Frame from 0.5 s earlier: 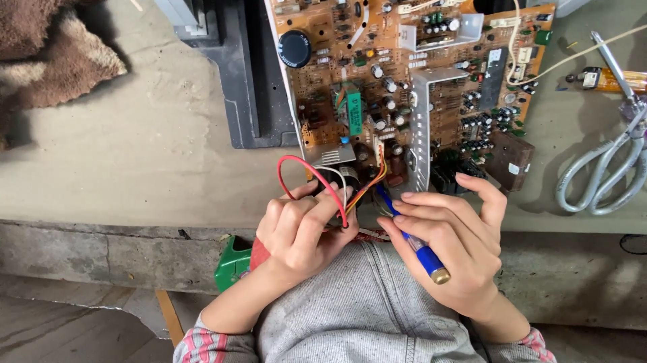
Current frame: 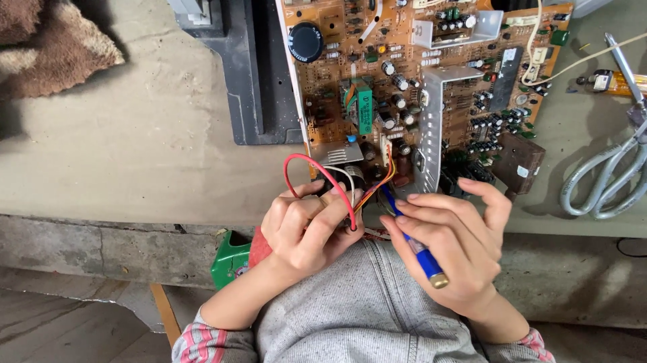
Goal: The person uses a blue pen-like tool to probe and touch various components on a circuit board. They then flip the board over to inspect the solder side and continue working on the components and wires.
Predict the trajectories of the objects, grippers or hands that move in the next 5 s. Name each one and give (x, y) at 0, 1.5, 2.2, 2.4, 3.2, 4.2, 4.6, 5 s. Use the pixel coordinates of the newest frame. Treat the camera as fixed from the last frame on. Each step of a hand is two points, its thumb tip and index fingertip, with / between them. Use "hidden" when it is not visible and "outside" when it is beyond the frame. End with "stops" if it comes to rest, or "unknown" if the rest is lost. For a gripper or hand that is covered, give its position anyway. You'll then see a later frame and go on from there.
blue pen-like screwdriver: (412, 240) (402, 263) (413, 258) (415, 260) (411, 253) (428, 273) (434, 265) (427, 256)
left hand: (355, 198)/(347, 195) (357, 194)/(352, 198) (361, 197)/(353, 197) (362, 196)/(356, 198) (360, 208)/(350, 199) (355, 204)/(351, 203) (357, 205)/(354, 193) (352, 211)/(337, 213)
right hand: (383, 214)/(402, 232) (382, 261)/(397, 272) (391, 251)/(408, 263) (393, 256)/(409, 269) (391, 245)/(406, 258) (404, 272)/(420, 273) (433, 267)/(412, 255) (398, 244)/(407, 249)

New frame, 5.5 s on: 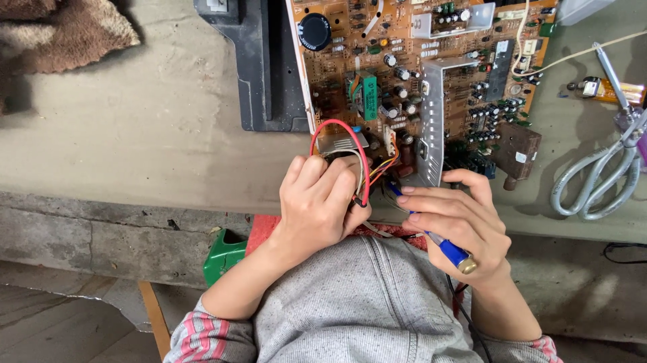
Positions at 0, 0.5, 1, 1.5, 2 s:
left hand: (359, 189)/(343, 191) (363, 186)/(354, 175) (362, 184)/(356, 173) (361, 180)/(353, 177) (368, 186)/(355, 184)
right hand: (399, 215)/(411, 218) (400, 221)/(408, 223) (413, 230)/(416, 226) (409, 222)/(414, 223) (411, 213)/(407, 226)

